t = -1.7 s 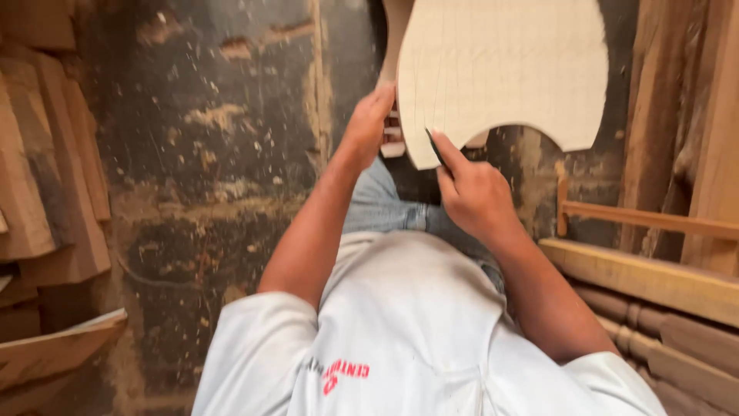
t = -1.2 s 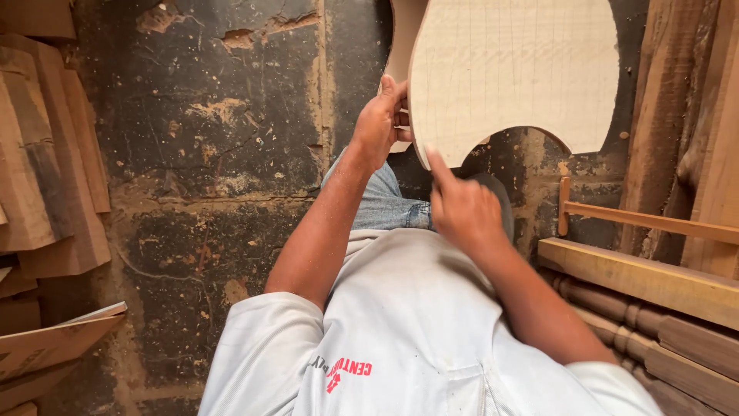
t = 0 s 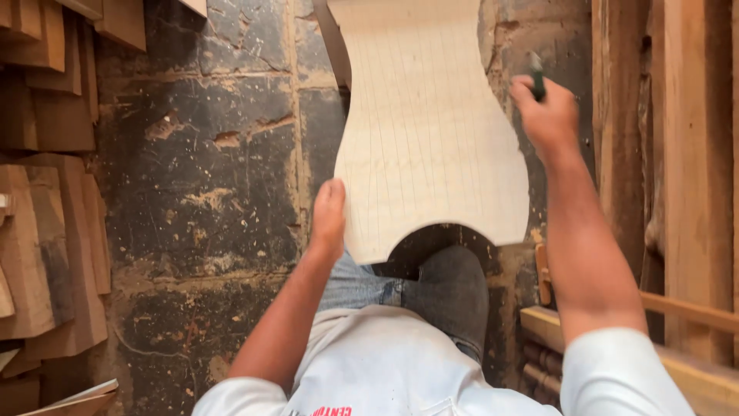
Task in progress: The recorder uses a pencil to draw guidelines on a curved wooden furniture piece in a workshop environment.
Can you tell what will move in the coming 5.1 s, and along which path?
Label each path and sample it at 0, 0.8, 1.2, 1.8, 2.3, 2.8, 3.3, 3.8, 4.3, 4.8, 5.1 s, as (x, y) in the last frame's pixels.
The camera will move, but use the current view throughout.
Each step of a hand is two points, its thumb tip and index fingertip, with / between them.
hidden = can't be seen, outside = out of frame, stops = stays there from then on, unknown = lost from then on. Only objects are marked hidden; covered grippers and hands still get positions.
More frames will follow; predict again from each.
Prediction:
pale wooden stool with curved sides: (425, 116) (452, 104) (456, 110) (454, 125) (446, 112) (439, 114) (431, 114) (428, 110) (444, 129) (442, 133) (438, 129)
green utility knife: (537, 81) (557, 101) (544, 138) (515, 156) (321, 118) (338, 154) (331, 123) (318, 102) (375, 218) (376, 237) (386, 277)
left hand: (336, 182)/(350, 183) (342, 60)/(340, 86) (362, 45)/(354, 64) (318, 99)/(320, 106) (301, 113)/(316, 115) (301, 111)/(313, 114) (305, 113)/(306, 108) (301, 107)/(303, 101) (304, 103)/(307, 109) (303, 106)/(305, 110) (301, 100)/(305, 107)
right hand: (516, 88)/(513, 89) (549, 85)/(548, 86) (539, 122)/(536, 124) (497, 160)/(510, 147) (330, 135)/(312, 104) (350, 166)/(331, 139) (338, 138)/(325, 109) (332, 123)/(317, 94) (382, 234)/(374, 203) (383, 258)/(377, 226) (397, 286)/(385, 251)

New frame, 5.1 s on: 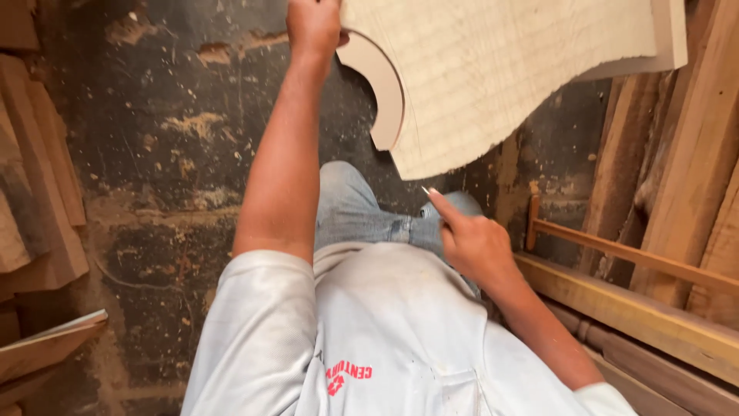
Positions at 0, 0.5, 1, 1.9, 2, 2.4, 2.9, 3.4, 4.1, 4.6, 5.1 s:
pale wooden stool with curved sides: (497, 37) (507, 20) (505, 16) (510, 12) (511, 21) (502, 27) (501, 8) (479, 21) (480, 24) (461, 23) (461, 27)
green utility knife: (434, 202) outside (429, 94) outside (440, 56) (482, 84) outside (488, 88) (472, 84) outside (456, 26)
right hand: (447, 212)/(434, 175) (399, 5)/outside (440, 116)/(428, 79) (430, 17)/outside (453, 79)/(441, 46) (484, 106)/(478, 66) outside (488, 103)/(482, 64) (476, 94)/(466, 62) (455, 6)/outside (468, 49)/(458, 14)

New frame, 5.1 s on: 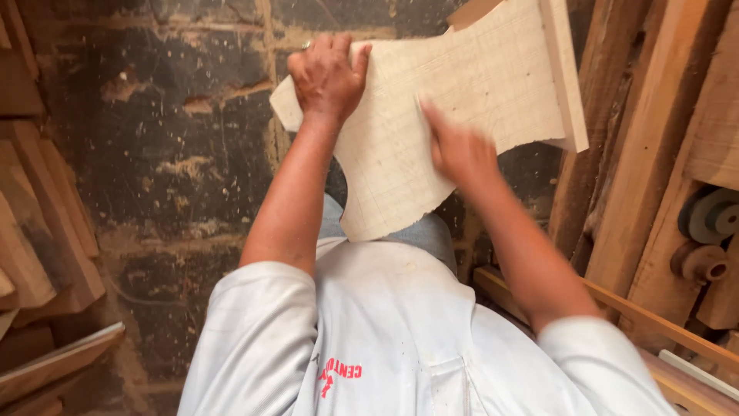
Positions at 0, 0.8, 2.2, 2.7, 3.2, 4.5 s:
pale wooden stool with curved sides: (430, 113) (422, 108) (423, 104) (409, 104) stops
green utility knife: (425, 116) (421, 60) (464, 130) (445, 62) (448, 82) (504, 149)
left hand: (367, 48)/(347, 41) (386, 45)/(363, 29) (401, 47)/(383, 27) (404, 46)/(389, 27) (406, 45)/(393, 24) (415, 50)/(401, 21)
right hand: (436, 136)/(426, 104) (426, 80)/(421, 43) (473, 147)/(463, 119) (447, 84)/(446, 45) (459, 98)/(450, 71) (505, 167)/(499, 137)

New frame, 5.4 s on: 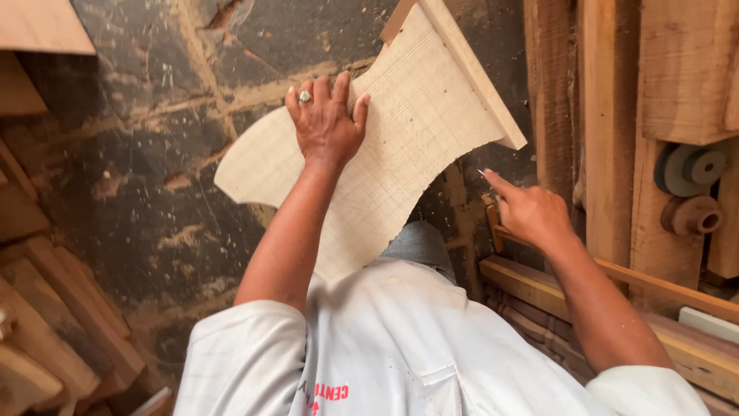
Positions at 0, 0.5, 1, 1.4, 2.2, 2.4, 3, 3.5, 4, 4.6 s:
pale wooden stool with curved sides: (379, 144) (380, 142) (378, 143) (385, 142) (383, 137) (402, 156) (447, 198) (448, 181) (425, 118) (374, 44)
green utility knife: (490, 181) (432, 46) (469, 94) (508, 153) (507, 214) (507, 171) (522, 250) (519, 243) (474, 188) (421, 124)
left hand: (364, 99)/(343, 77) (365, 99)/(344, 78) (368, 97)/(345, 74) (371, 91)/(351, 69) (398, 87)/(353, 81) (417, 105)/(373, 94) (354, 152)/(337, 123) (335, 127)/(319, 109) (340, 122)/(335, 138) (354, 117)/(354, 105)
right hand: (497, 194)/(483, 165) (446, 64)/(435, 29) (479, 108)/(465, 86) (521, 179)/(507, 152) (490, 214)/(487, 213) (491, 172)/(485, 167) (526, 232)/(524, 220) (525, 223)/(518, 210) (511, 152)/(497, 135) (434, 112)/(417, 86)

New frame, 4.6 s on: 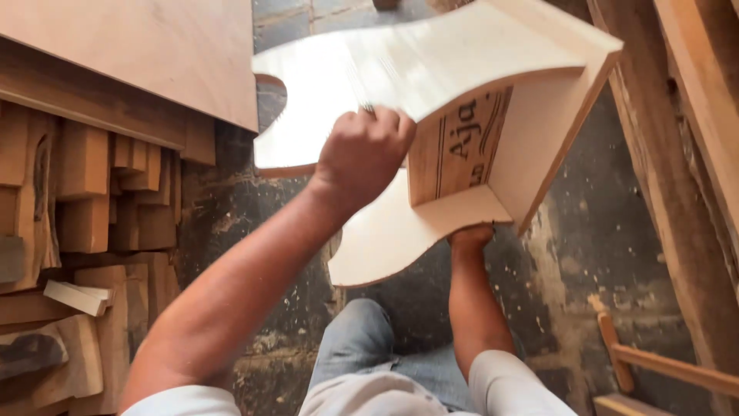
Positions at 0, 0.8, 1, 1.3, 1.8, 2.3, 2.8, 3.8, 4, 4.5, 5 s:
pale wooden stool with curved sides: (433, 127) (410, 164) (395, 170) (386, 188) (374, 207) (389, 199) (358, 197) stops
green utility knife: (485, 224) (527, 242) (541, 247) (530, 245) (501, 242) (291, 213) (257, 198) (256, 195) (274, 214) (263, 183) (274, 205)
left hand: (387, 133)/(387, 121) (376, 224)/(383, 213) (385, 239)/(392, 225) (395, 268)/(396, 250) (390, 306)/(378, 271) (320, 283)/(334, 282) (305, 289)/(331, 280) (309, 286)/(331, 277) (308, 286)/(331, 278) stops
right hand: (498, 213)/(483, 190) (524, 230)/(512, 228) (531, 236)/(523, 234) (528, 235)/(510, 242) (480, 241)/(481, 242) (296, 225)/(291, 204) (262, 206)/(255, 187) (261, 204)/(254, 186) (275, 220)/(269, 203) (268, 192)/(260, 172) (282, 215)/(274, 196)

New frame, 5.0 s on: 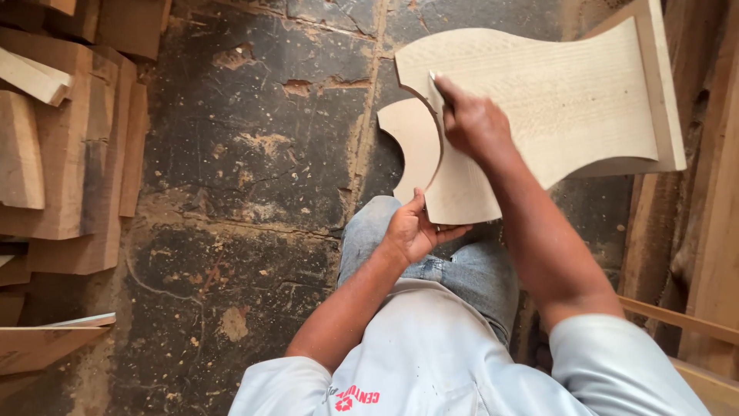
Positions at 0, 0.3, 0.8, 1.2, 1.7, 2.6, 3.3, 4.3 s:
pale wooden stool with curved sides: (533, 110) (537, 111) (540, 115) (536, 114) (539, 116) (549, 99) stops
green utility knife: (440, 89) (465, 171) (490, 207) (460, 200) (451, 198) (478, 77) (457, 58) (466, 51)
left hand: (417, 187)/(448, 188) (416, 186)/(451, 190) (418, 187)/(447, 189) (416, 183)/(445, 184) (417, 183)/(445, 185) (445, 151)/(440, 133) stops
right hand: (452, 104)/(440, 78) (473, 189)/(465, 156) (497, 228)/(492, 195) (467, 222)/(462, 188) (458, 218)/(451, 186) (480, 95)/(484, 61) (471, 82)/(460, 54) (479, 74)/(467, 45)

